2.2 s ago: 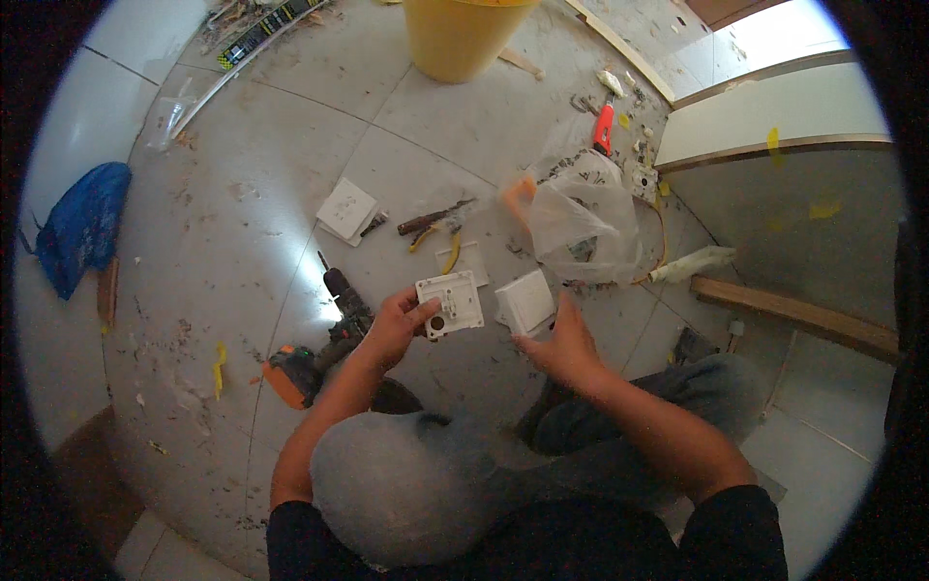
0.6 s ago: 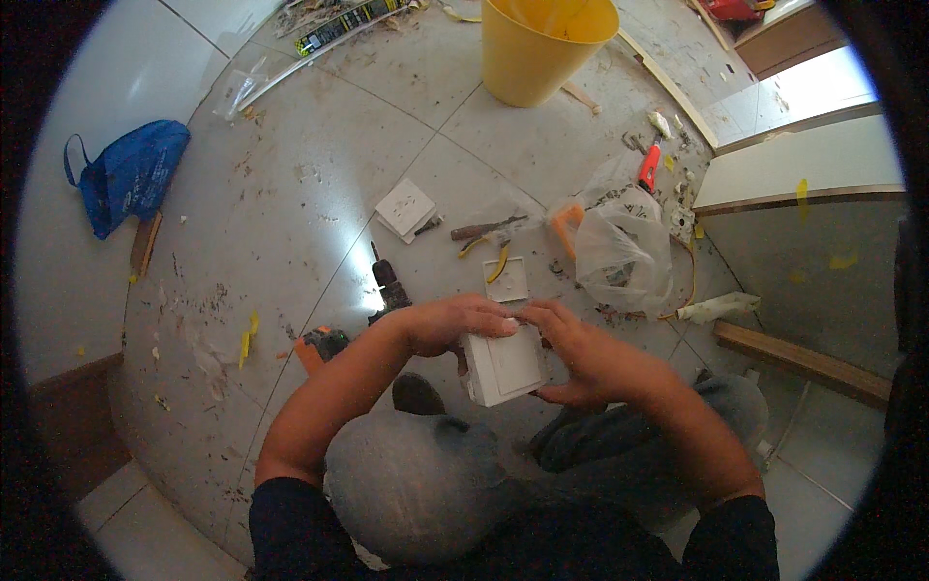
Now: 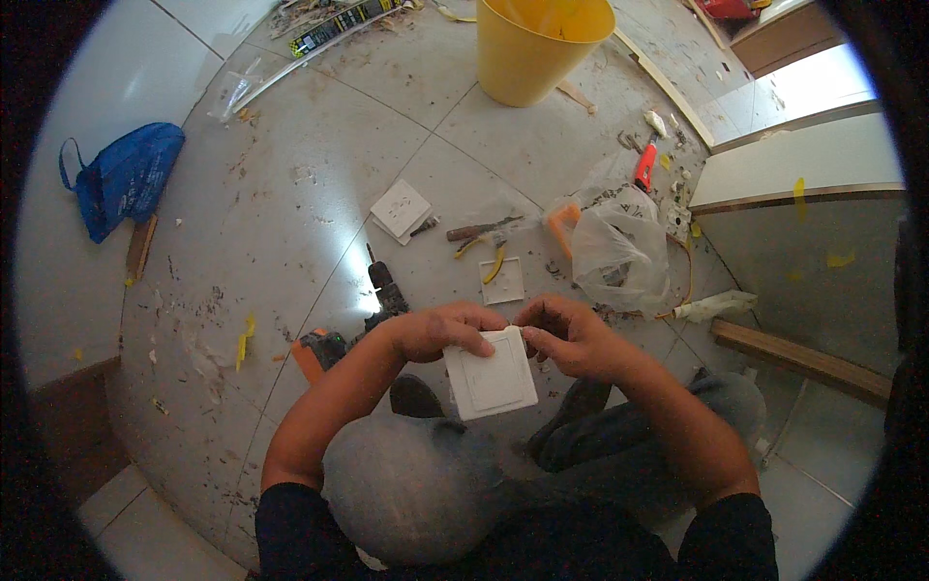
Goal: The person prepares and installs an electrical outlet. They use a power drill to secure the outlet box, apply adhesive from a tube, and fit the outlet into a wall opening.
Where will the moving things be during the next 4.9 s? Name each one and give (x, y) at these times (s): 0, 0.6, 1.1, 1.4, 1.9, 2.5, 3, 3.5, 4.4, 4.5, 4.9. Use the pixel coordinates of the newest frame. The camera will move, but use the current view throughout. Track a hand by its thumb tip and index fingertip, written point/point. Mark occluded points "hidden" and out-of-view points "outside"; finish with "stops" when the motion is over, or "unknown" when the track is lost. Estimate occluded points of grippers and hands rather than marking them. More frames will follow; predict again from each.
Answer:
white rocker switch cover: (491, 373) (492, 338) (516, 292) (518, 293) (513, 293) (518, 289) (514, 284) (501, 288) (505, 299) (506, 298) (510, 293)
left hand: (486, 352)/(508, 351) (478, 318)/(502, 310) (492, 288)/(511, 284) (484, 282)/(509, 289) (490, 320)/(504, 281) (494, 315)/(503, 276) (494, 308)/(496, 265) (487, 303)/(485, 256) (485, 324)/(482, 275) (489, 328)/(483, 262) (487, 333)/(483, 241)
right hand: (524, 332)/(516, 327) (554, 312)/(550, 281) (517, 337)/(545, 259) (518, 337)/(545, 262) (522, 320)/(541, 258) (535, 297)/(540, 274) (535, 300)/(541, 271) (526, 320)/(529, 284) (516, 329)/(513, 289) (515, 325)/(512, 288) (519, 311)/(520, 280)

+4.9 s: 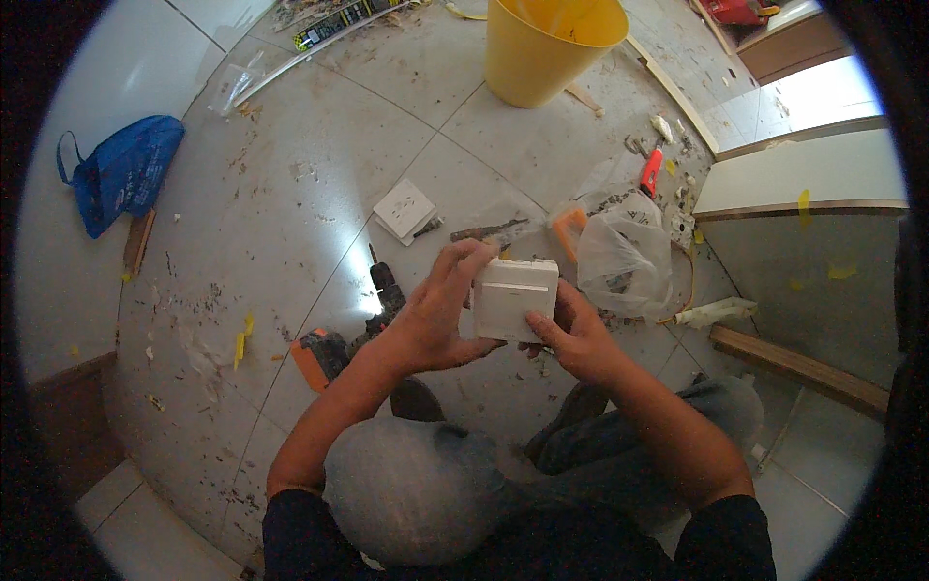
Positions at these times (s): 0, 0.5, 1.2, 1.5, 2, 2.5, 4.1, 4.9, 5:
white switch base plate: hidden (477, 298) (515, 324) (524, 319) (541, 309) (539, 286) (503, 331) (580, 241) (581, 246)
white rocker switch cover: (517, 301) (439, 282) (492, 307) (534, 299) (522, 277) (481, 236) hidden (473, 334) (473, 334)
left hand: (493, 340)/(492, 248) (456, 360)/(502, 276) (484, 337)/(519, 327) (496, 331)/(494, 257) (525, 341)/(514, 251) (497, 299)/(482, 233) (512, 374)/(521, 299) (502, 182)/(501, 122) (522, 122)/(531, 74)
right hand: (526, 319)/(526, 287) (528, 340)/(536, 277) (504, 367)/(528, 271) (556, 310)/(512, 289) (574, 253)/(512, 264) (578, 256)/(517, 262) (518, 317)/(509, 325) (604, 254)/(600, 249) (607, 257)/(602, 251)

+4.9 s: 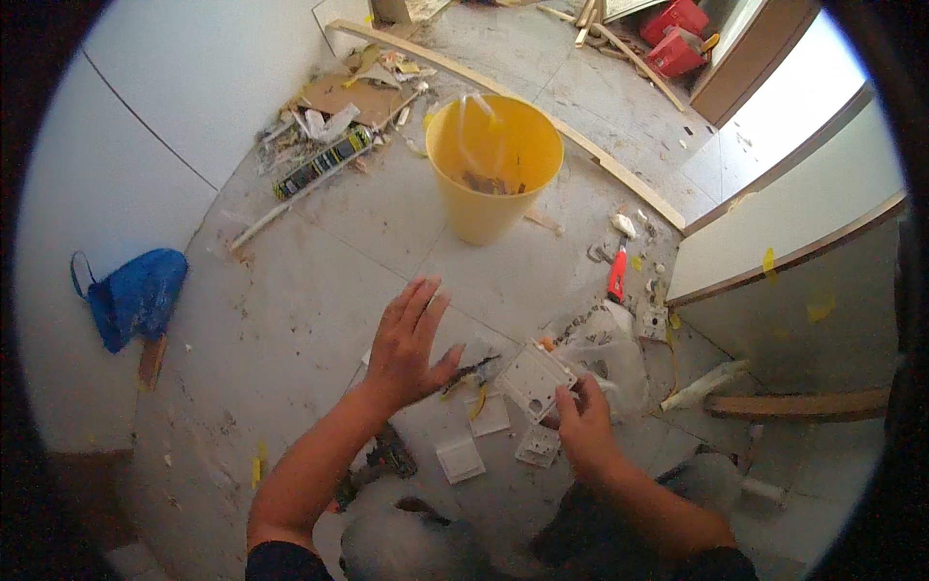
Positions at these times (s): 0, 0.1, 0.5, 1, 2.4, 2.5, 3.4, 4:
white switch base plate: (536, 381) (536, 386) (552, 369) (568, 381) (554, 401) (551, 401) (574, 340) (549, 350)
yellow plastic bucket: (492, 163) (492, 163) (489, 192) (484, 254) stops
adhesive tube with yellow top and white nozzle: hidden hidden hidden hidden (446, 221) (458, 195) (422, 378) (470, 385)
left hand: (456, 346)/(447, 295) (467, 287)/(467, 241) (484, 256)/(487, 249) (479, 289)/(472, 286) (464, 273)/(464, 268) (466, 270)/(468, 262) (444, 419)/(458, 339) (507, 382)/(479, 361)
right hand: (558, 389)/(557, 383) (560, 393)/(558, 385) (579, 376)/(577, 368) (596, 381)/(588, 380) (583, 402)/(575, 402) (580, 401)/(572, 399) (615, 342)/(602, 331) (579, 364)/(582, 360)

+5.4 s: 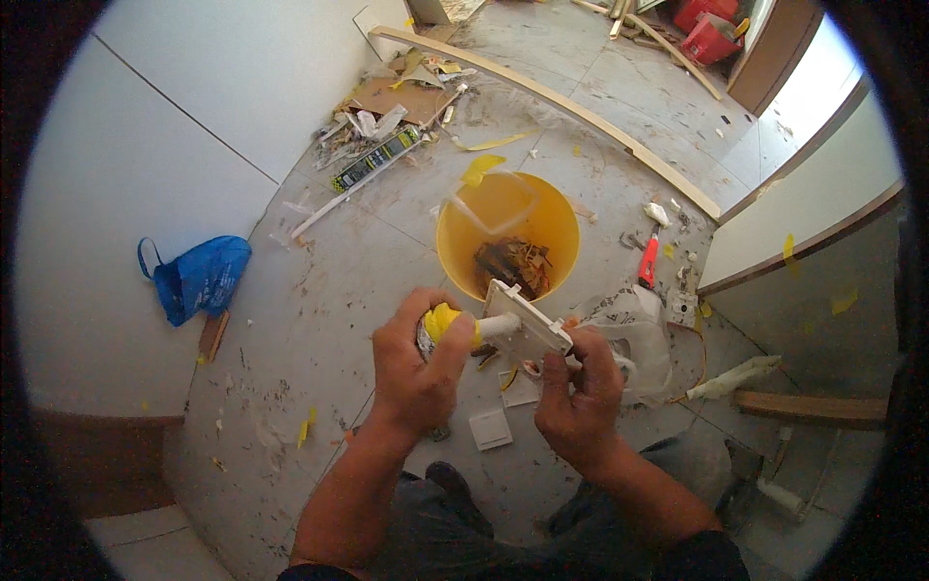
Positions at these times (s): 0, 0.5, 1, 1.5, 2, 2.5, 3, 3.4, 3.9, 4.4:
white switch base plate: (527, 325) (524, 325) (533, 316) (531, 317) (519, 330) (519, 328) (508, 322) (505, 334) (516, 318) (520, 316)
adhesive tube with yellow top and white nozzle: (449, 330) (446, 335) (445, 339) (439, 336) (422, 328) (421, 334) (465, 349) (459, 351) (457, 353) (423, 345)
left hand: (464, 316)/(457, 318) (464, 323)/(455, 320) (468, 331)/(453, 325) (461, 325)/(446, 322) (444, 315)/(429, 313) (447, 324)/(432, 315) (490, 346)/(464, 325) (479, 345)/(458, 328) (480, 349)/(455, 332) (445, 340)/(422, 327)
right hand: (546, 353)/(553, 340) (543, 354)/(553, 342) (562, 341)/(567, 334) (560, 345)/(566, 337) (541, 357)/(549, 346) (542, 351)/(550, 336) (526, 361)/(532, 337) (530, 356)/(537, 340) (541, 346)/(552, 334) (552, 342)/(559, 326)

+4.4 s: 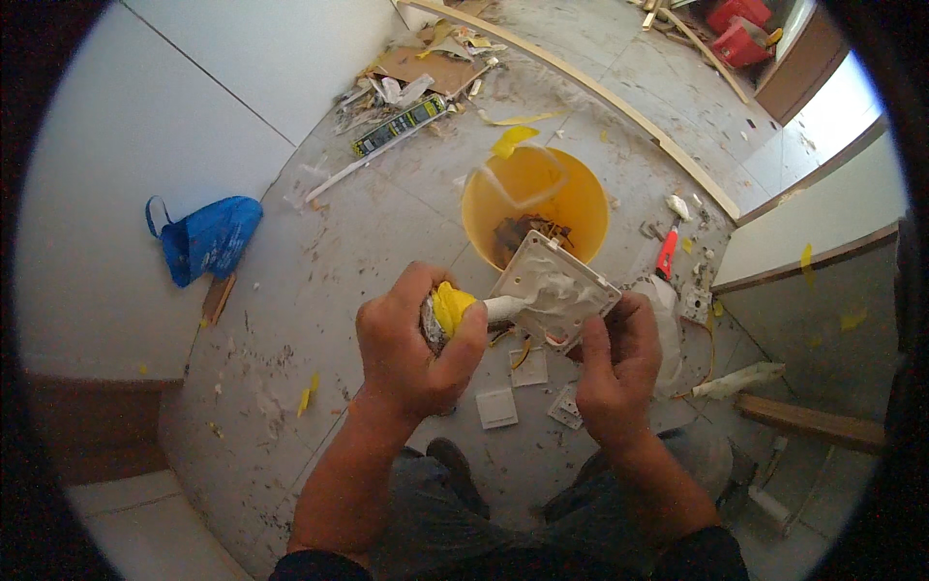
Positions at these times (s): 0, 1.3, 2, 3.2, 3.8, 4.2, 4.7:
white switch base plate: (553, 292) (560, 289) (554, 297) (578, 340) (585, 329) (595, 321) (566, 345)
adhesive tube with yellow top and white nozzle: (451, 314) (477, 319) (479, 301) (377, 341) (369, 345) stops
left hand: (478, 310)/(453, 294) (501, 314)/(470, 295) (491, 293)/(465, 277) (378, 345)/(369, 330) (356, 366)/(347, 355) (401, 364)/(399, 353) (500, 366)/(502, 349)
right hand: (584, 322)/(592, 305) (584, 327)/(597, 309) (580, 318)/(586, 312) (603, 353)/(604, 336) (612, 344)/(615, 327) (625, 339)/(628, 323) (590, 354)/(592, 346)

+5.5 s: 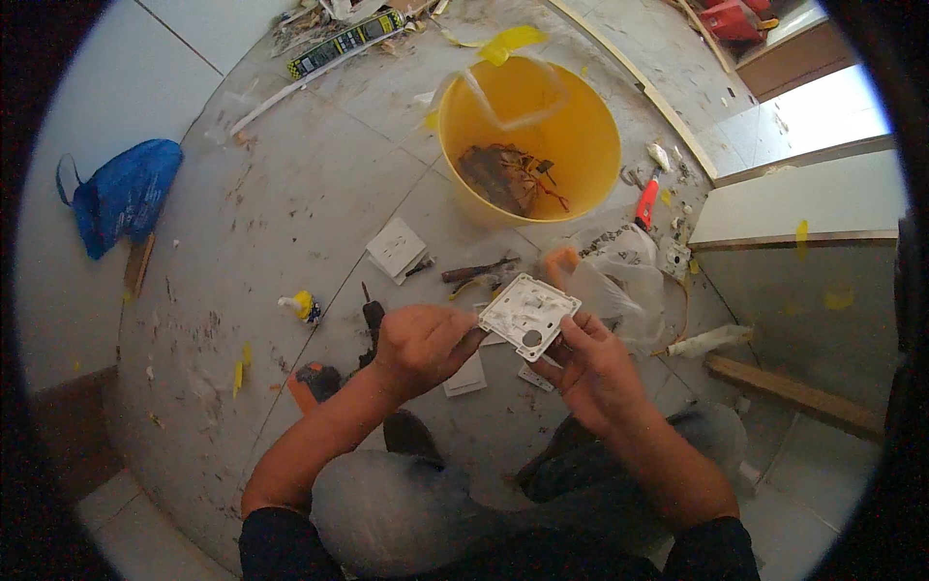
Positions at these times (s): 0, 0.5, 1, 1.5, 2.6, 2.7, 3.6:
white switch base plate: (530, 315) (491, 264) (661, 239) hidden hidden hidden hidden
left hand: (474, 334)/(472, 320) (462, 311)/(454, 311) (575, 342)/(565, 323) unknown
right hand: (568, 316)/(558, 315) (552, 326)/(548, 330) (655, 342)/(720, 281) unknown

